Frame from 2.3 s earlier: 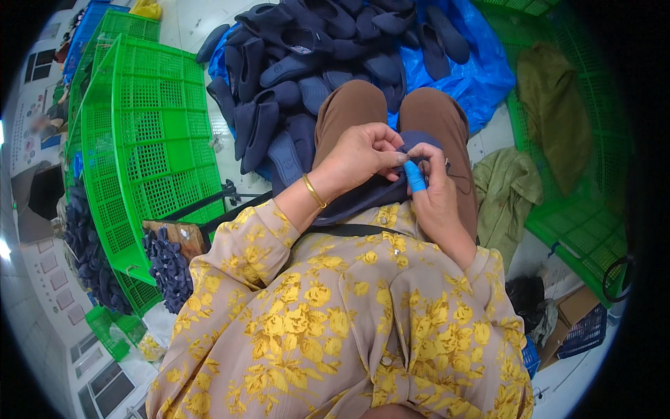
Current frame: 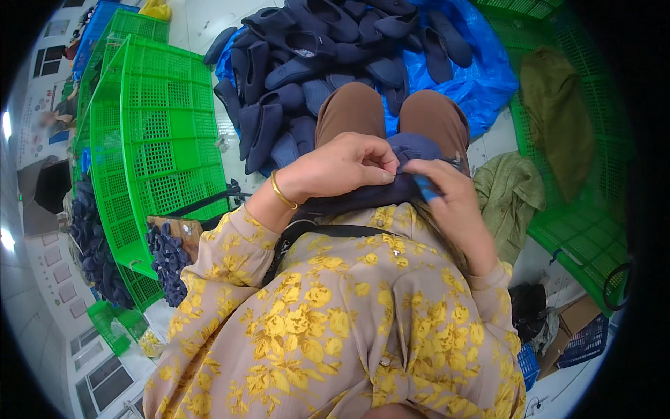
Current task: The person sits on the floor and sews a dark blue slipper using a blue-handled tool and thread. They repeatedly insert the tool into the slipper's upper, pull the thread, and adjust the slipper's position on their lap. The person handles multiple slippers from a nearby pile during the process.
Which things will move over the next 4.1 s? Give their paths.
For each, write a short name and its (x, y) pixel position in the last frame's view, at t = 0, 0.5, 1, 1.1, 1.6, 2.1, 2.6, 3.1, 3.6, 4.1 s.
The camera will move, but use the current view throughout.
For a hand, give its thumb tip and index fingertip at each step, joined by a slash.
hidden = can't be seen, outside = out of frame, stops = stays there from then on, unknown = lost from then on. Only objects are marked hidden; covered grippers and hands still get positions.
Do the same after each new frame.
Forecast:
navy slipper with bow: (383, 186) (379, 186) (381, 178) (383, 177) (393, 179) (386, 179) (378, 156) stops
black thread snips: (456, 161) (457, 151) hidden hidden hidden hidden (451, 210) (429, 187) (441, 172) (464, 158)
left hand: (389, 176)/(390, 176) (389, 168)/(388, 170) (377, 159)/(376, 161) (379, 156)/(371, 156) (398, 162)/(383, 154) (392, 154)/(389, 151) (413, 187)/(396, 197) (396, 190)/(392, 196) (403, 189)/(402, 192) (402, 197)/(401, 193)
right hand: (431, 188)/(418, 170) (423, 162)/(420, 155) (519, 202)/(517, 202) (518, 206)/(516, 205) (541, 220)/(539, 218) (504, 200)/(507, 192) (423, 211)/(422, 207) (422, 194)/(400, 173) (419, 182)/(412, 172) (434, 168)/(427, 159)

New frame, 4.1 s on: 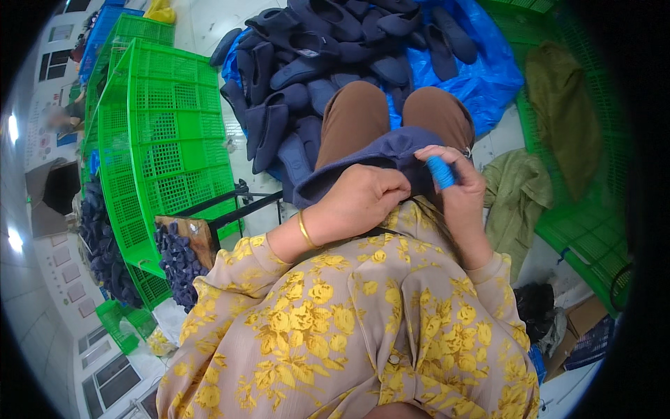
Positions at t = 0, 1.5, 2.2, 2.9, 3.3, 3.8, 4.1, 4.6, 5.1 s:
navy slipper with bow: (377, 157) (396, 171) (387, 177) (373, 179) (366, 170) (273, 122) (94, 175) hidden hidden
plain navy slipper: (294, 158) (294, 158) (294, 158) (294, 158) (294, 158) (294, 158) (294, 158) (308, 164) (304, 129)
black thread snips: (467, 154) hidden (439, 158) (447, 170) (455, 183) (464, 167) (497, 151) (489, 149) (476, 144)
left hand: (405, 195)/(404, 191) (399, 147)/(395, 147) (401, 149)/(396, 154) (402, 143)/(396, 137) (360, 156)/(360, 140) (251, 128)/(249, 128) (131, 166)/(134, 168) (307, 171)/(300, 175) (305, 130)/(310, 127)
right hand: (436, 165)/(430, 156) (526, 183)/(523, 163) (424, 177)/(425, 170) (424, 194)/(415, 172) (435, 181)/(438, 170) (445, 162)/(446, 161) (476, 146)/(477, 144) (476, 137)/(479, 139) (465, 134)/(469, 132)

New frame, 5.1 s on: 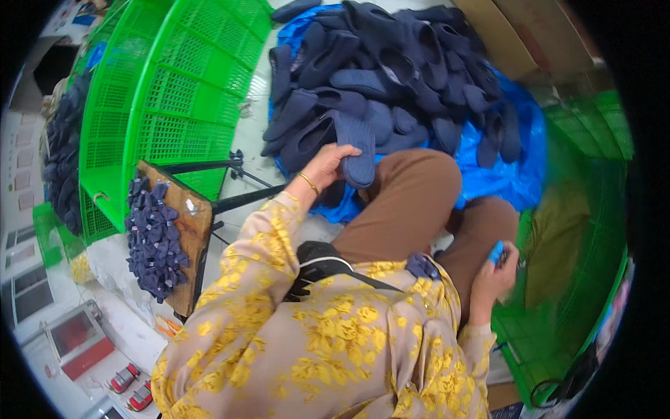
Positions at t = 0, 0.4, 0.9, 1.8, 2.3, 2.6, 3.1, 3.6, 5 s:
plain navy slipper: (356, 149) (441, 176) (455, 267) (485, 313) stops
navy fabric bow: (422, 266) (422, 266) (422, 266) (450, 283) (467, 253) (466, 260) (446, 279) (447, 275) (469, 271)
black thread snips: (502, 258) (477, 266) (461, 298) (506, 301) (508, 302) (496, 309) (475, 317) (499, 311) (493, 318)
left hand: (358, 151)/(360, 148) (409, 210)/(411, 194) (428, 271)/(441, 270) (451, 302)/(452, 300) (479, 269)/(482, 260) (485, 270)/(480, 267) (464, 303)/(456, 300) (476, 279)/(476, 269) (463, 288)/(481, 292)
right hand: (500, 246)/(502, 245) (446, 277)/(450, 266) (449, 290)/(452, 289) (489, 293)/(498, 280) (497, 291)/(503, 280) (478, 295)/(480, 287) (452, 312)/(459, 302) (462, 315)/(472, 306) (478, 306)/(474, 308)

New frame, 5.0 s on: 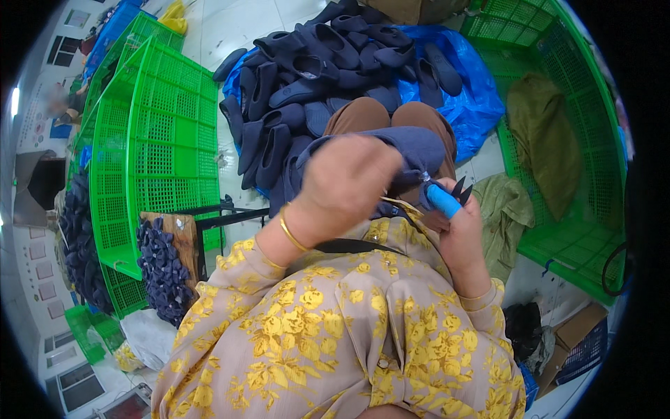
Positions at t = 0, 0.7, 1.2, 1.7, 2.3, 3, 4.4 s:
navy fabric bow: (423, 177) (405, 181) (428, 176) (405, 202) (390, 220) (389, 226) (394, 231)
black thread snips: (461, 193) (444, 202) (462, 197) (448, 217) (456, 224) (452, 211) (438, 215)
sewing needle with dark thread: hidden hidden hidden hidden (425, 215) (400, 224) (402, 226)
left hand: (375, 164)/(389, 153) (407, 186)/(409, 177) (232, 412)/outside (393, 206)/(388, 173) (383, 220)/(391, 209) (384, 226)/(389, 215) (389, 232)/(397, 221)
right hand: (432, 189)/(429, 193) (410, 204)/(416, 193) (426, 191)/(425, 186) (411, 221)/(411, 210) (428, 223)/(433, 206) (426, 249)/(409, 225) (410, 241)/(406, 227)

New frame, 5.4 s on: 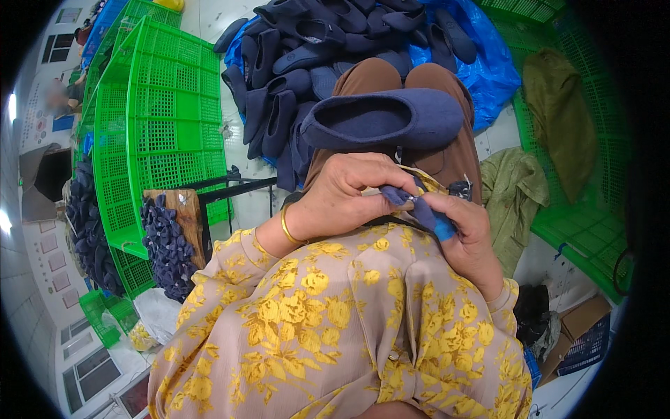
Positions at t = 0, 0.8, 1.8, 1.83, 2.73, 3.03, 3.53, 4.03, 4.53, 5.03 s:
navy fabric bow: (409, 202) (414, 204) (417, 206) (417, 207) (400, 166) (424, 146) (442, 146) (440, 148) (440, 159) (450, 124)
black thread snips: (460, 191) (455, 189) (467, 182) (467, 182) hidden hidden (484, 158) (476, 150) (474, 165) (487, 144)
sewing needle with dark thread: (417, 196) (420, 197) (420, 190) (419, 190) hidden hidden (453, 150) hidden hidden hidden
left hand: (405, 205)/(414, 191) (408, 207)/(417, 195) (410, 212)/(417, 197) (410, 212)/(417, 198) (400, 166)/(400, 166) (427, 147)/(421, 151) (448, 143)/(439, 151) (443, 137)/(438, 148) (438, 162)/(445, 143) (402, 127)/(406, 129)

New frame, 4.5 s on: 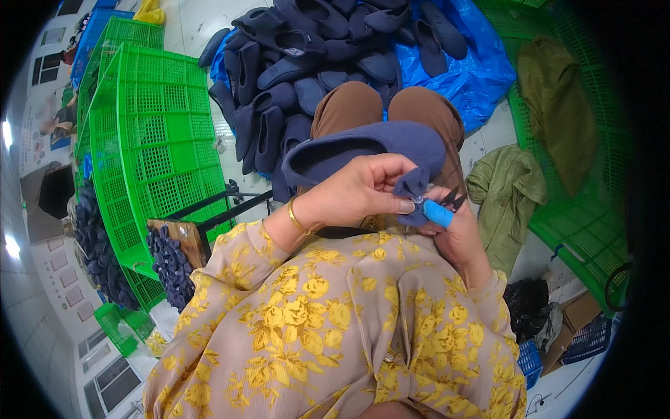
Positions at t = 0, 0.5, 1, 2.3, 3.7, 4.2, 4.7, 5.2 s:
navy fabric bow: (416, 198) (429, 157) (410, 163) (407, 163) (398, 167) stops
black thread snips: (452, 200) (468, 177) (449, 178) (442, 182) (437, 196) (433, 192) (447, 184) (444, 187)
left hand: (411, 205)/(421, 182) (379, 162)/(384, 161) (389, 163)/(392, 165) (387, 158)/(389, 166) (396, 165)/(401, 166) (397, 166)/(401, 168) (392, 165)/(398, 167) (392, 163)/(396, 167)
right hand: (423, 203)/(418, 198) (439, 171)/(434, 167) (421, 174)/(416, 172) (417, 175)/(412, 174) (417, 195)/(409, 182) (413, 192)/(407, 180) (412, 190)/(409, 174) (410, 192)/(410, 175)

